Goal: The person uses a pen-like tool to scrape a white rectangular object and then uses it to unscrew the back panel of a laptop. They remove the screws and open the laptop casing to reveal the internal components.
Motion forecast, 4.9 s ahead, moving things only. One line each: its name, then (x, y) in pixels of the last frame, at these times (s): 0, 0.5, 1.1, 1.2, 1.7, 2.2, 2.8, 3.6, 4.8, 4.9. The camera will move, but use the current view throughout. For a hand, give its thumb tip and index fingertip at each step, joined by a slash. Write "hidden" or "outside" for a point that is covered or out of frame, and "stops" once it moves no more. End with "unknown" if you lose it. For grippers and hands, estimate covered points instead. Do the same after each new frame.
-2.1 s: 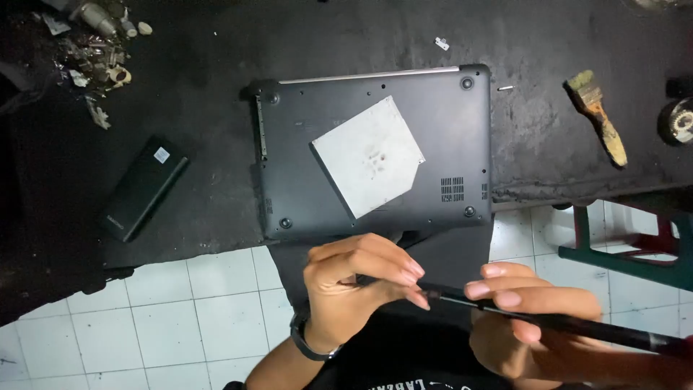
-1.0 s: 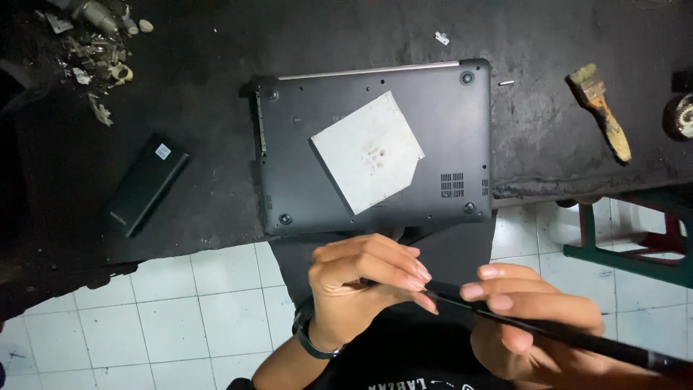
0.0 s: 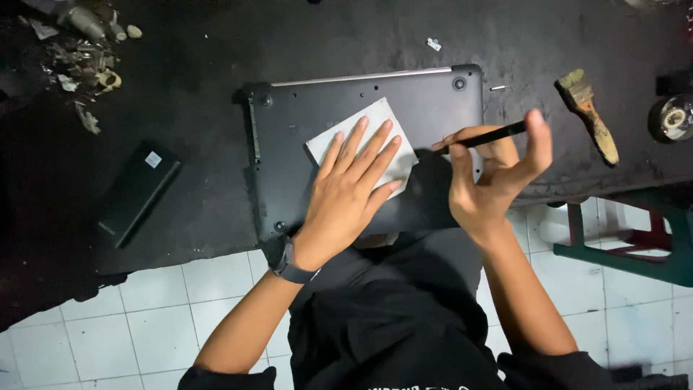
black pen-style screwdriver: (483, 139) (457, 148) (441, 166) (442, 164) (447, 163) (436, 158) (442, 159) (526, 154) (504, 63) (500, 35)
left hand: (399, 183)/(402, 137) (401, 181)/(400, 137) (402, 183)/(400, 137) (402, 183)/(400, 137) (399, 183)/(399, 139) (402, 185)/(399, 137) (402, 184)/(400, 139) (398, 183)/(398, 140) (313, 202)/(316, 184) (320, 201)/(297, 159)
right hand: (458, 137)/(528, 118) (442, 154)/(485, 137) (434, 173)/(464, 165) (424, 175)/(468, 161) (427, 172)/(476, 158) (422, 177)/(454, 149) (423, 176)/(471, 153) (502, 153)/(613, 149) (510, 88)/(473, 83) (502, 67)/(467, 53)

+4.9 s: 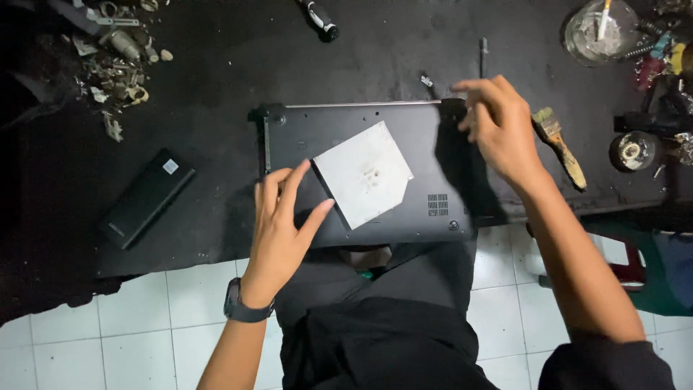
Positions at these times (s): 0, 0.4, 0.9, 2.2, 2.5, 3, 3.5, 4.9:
black pen-style screwdriver: (484, 75) (451, 53) (452, 46) (486, 166) (451, 200) (518, 167) (471, 190) (428, 180)
silver-white optical drive: (364, 174) (365, 176) (369, 175) (378, 191) (384, 197) (368, 199) (393, 200) (393, 211)
small metal bracket: (426, 80) (428, 79) (434, 74) hidden (412, 224) (421, 224) (430, 223) (402, 208)
left hand: (328, 205)/(310, 167) (357, 198)/(316, 148) (356, 196)/(330, 149) (377, 198)/(388, 190) (396, 202)/(393, 184) (368, 205)/(357, 199) (391, 206)/(396, 197) (401, 223)/(395, 205)
right hand: (486, 100)/(457, 88) (436, 74)/(435, 76) (444, 67)/(445, 71) (455, 202)/(455, 201) (413, 214)/(412, 219) (480, 186)/(480, 192) (426, 216)/(431, 217) (407, 209)/(410, 201)

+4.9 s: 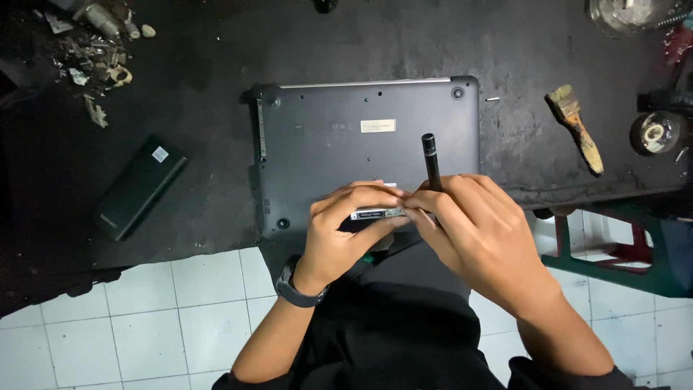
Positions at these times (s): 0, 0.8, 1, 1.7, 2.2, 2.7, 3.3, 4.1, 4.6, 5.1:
black pen-style screwdriver: (434, 177) (444, 176) (436, 189) (433, 198) (442, 193) (443, 194) (445, 191) (503, 7) (499, 9) (498, 10)
silver-white optical drive: (396, 210) (400, 211) (399, 210) (400, 212) (403, 211) (403, 211) (406, 207) (412, 195) stops
left hand: (404, 221)/(398, 202) (405, 217)/(401, 207) (402, 219)/(398, 197) (401, 221)/(399, 208) (400, 219)/(401, 205) (402, 219)/(402, 208) (405, 214)/(403, 205) (409, 208)/(403, 200) stops
right hand: (411, 208)/(414, 199) (426, 213)/(414, 193) (422, 212)/(417, 204) (412, 213)/(423, 212) (421, 215)/(423, 205) (430, 209)/(426, 205) (425, 213)/(426, 200) (486, 16)/outside stops

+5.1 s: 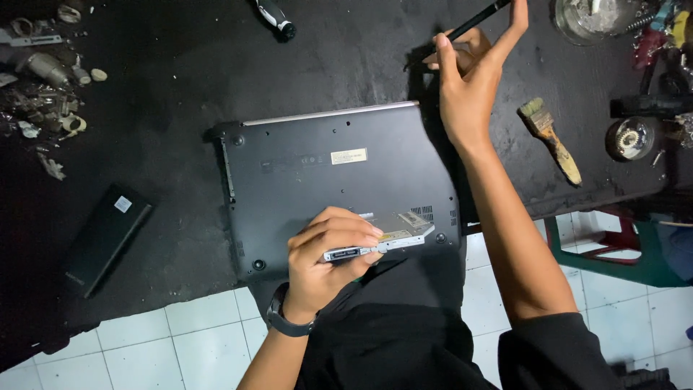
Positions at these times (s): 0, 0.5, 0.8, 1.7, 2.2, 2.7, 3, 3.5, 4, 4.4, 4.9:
black pen-style screwdriver: (458, 31) (485, 148) (465, 192) (483, 230) (485, 261) (487, 276) (490, 259) (490, 250) (484, 248) (481, 245) (477, 239)
right hand: (447, 35)/outside (462, 159)/(558, 92) (442, 199)/(544, 141) (445, 224)/(525, 207) (431, 245)/(433, 237) (441, 256)/(441, 244) (449, 266)/(447, 240) (451, 254)/(462, 239) (467, 250)/(499, 245) (463, 239)/(522, 241) (460, 233)/(566, 243)

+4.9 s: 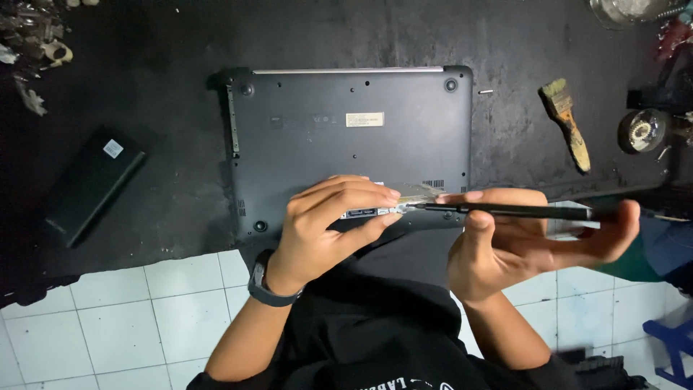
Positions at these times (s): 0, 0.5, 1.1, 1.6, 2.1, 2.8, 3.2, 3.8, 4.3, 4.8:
black pen-style screwdriver: (511, 210) (506, 194) (503, 201) (525, 242) (480, 229) (470, 231) (474, 233) (476, 230) (544, 212) (517, 205)
silver-white optical drive: (395, 206) (393, 198) (396, 199) (394, 199) (386, 199) (382, 200) (382, 197) (381, 197) (389, 196) (394, 200)
small metal bracket: (402, 209) (398, 199) (404, 200) (405, 198) (397, 197) (396, 197) (396, 195) (395, 195) (398, 197) (401, 205)
left hand: (396, 216)/(391, 205) (391, 211)/(387, 191) (402, 200)/(398, 195) (403, 199)/(394, 190) (398, 197)/(392, 192) (398, 201)/(389, 195) (397, 200)/(390, 192) (395, 199)/(392, 191) (399, 204)/(390, 190) (404, 207)/(397, 190)
right hand: (489, 205)/(615, 216) (486, 186)/(613, 190) (480, 194)/(605, 203) (475, 228)/(478, 210) (440, 214)/(504, 215) (437, 228)/(440, 207) (435, 219)/(576, 290) (440, 209)/(571, 273) (494, 207)/(505, 192) (489, 197)/(609, 207)

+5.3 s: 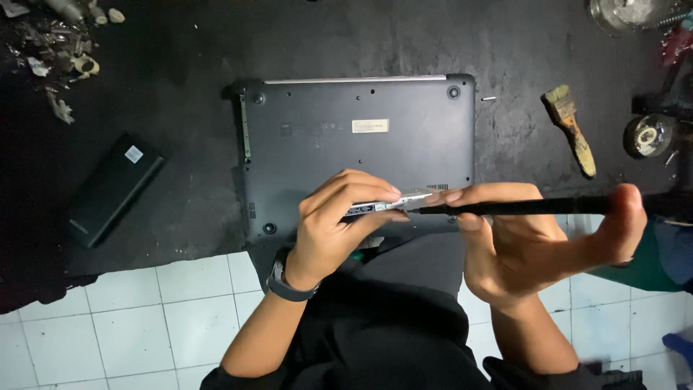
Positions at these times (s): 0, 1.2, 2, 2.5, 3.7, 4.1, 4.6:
black pen-style screwdriver: (509, 207) (497, 216) (487, 220) (528, 205) (454, 205) (443, 214) (455, 226)
left hand: (408, 216)/(395, 196) (401, 203)/(397, 195) (403, 212)/(392, 194) (403, 204)/(396, 198) (394, 212)/(392, 201) (399, 215)/(391, 203) (399, 219)/(395, 206)
right hand: (481, 202)/(614, 208) (457, 212)/(573, 221) (446, 203)/(556, 231) (470, 203)/(600, 218) (449, 244)/(498, 208) (407, 227)/(488, 217) (501, 242)/(424, 217)

